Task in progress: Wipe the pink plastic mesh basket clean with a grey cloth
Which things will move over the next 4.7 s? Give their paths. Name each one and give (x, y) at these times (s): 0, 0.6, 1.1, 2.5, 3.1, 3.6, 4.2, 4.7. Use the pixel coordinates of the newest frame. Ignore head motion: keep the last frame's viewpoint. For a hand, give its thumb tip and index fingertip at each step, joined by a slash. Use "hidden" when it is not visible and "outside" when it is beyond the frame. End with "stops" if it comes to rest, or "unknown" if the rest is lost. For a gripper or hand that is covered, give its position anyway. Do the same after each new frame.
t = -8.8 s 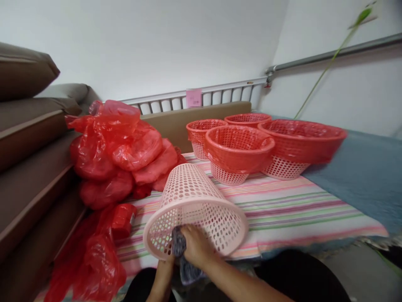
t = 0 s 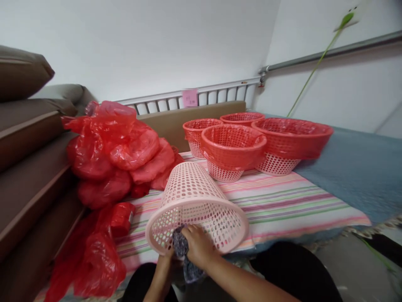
grey cloth: (184, 253) (179, 220) (177, 229) (176, 239) (185, 220) (180, 233) (180, 243) (178, 209)
left hand: (179, 241)/(175, 235) (171, 238)/(168, 231) (173, 239)/(167, 232) (167, 237)/(164, 228) (176, 242)/(172, 231) (179, 244)/(172, 234) (172, 241)/(166, 231) (174, 241)/(168, 233)
right hand: (192, 250)/(183, 240) (176, 202)/(174, 192) (182, 222)/(177, 215) (181, 231)/(174, 225) (182, 207)/(179, 199) (184, 226)/(177, 215) (184, 235)/(176, 225) (172, 194)/(171, 186)

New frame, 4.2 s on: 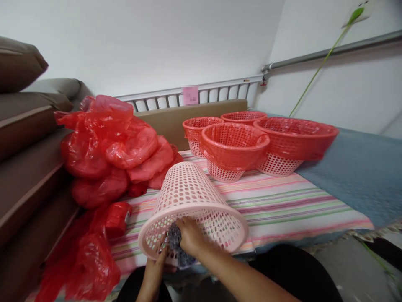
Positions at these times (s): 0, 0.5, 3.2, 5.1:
grey cloth: (178, 245) (176, 209) (184, 262) (176, 254)
left hand: (169, 242)/(164, 231) (171, 243)/(165, 234) (171, 244)/(171, 236) unknown
right hand: (182, 236)/(174, 226) (171, 194)/(170, 186) (191, 255)/(181, 247) (182, 246)/(173, 239)

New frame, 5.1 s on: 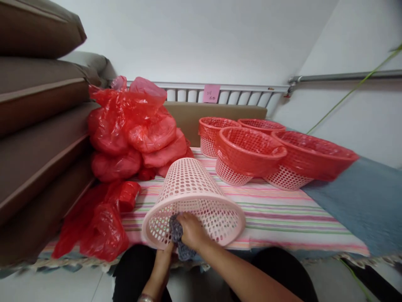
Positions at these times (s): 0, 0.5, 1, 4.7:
grey cloth: (178, 237) (179, 236) (179, 203) (171, 226)
right hand: (184, 231)/(177, 223) (186, 232)/(177, 222) (178, 185)/(175, 181) (178, 218)/(172, 209)

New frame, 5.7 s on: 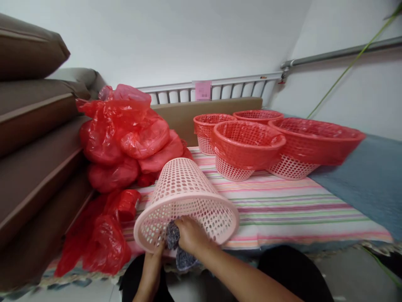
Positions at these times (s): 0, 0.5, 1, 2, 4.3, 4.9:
grey cloth: (177, 245) (175, 241) (173, 237) hidden (180, 204) (175, 249)

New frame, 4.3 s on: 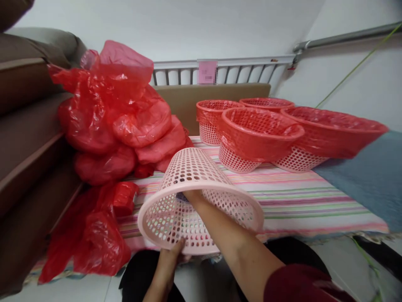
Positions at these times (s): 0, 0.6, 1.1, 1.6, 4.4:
grey cloth: (182, 197) (178, 247) (181, 241) (183, 235) (187, 245)
left hand: (186, 236)/(178, 225) (181, 232)/(174, 227) (186, 238)/(180, 228) (193, 240)/(190, 229) (187, 239)/(181, 226)
right hand: (182, 177)/(181, 173) (185, 240)/(176, 229) unknown

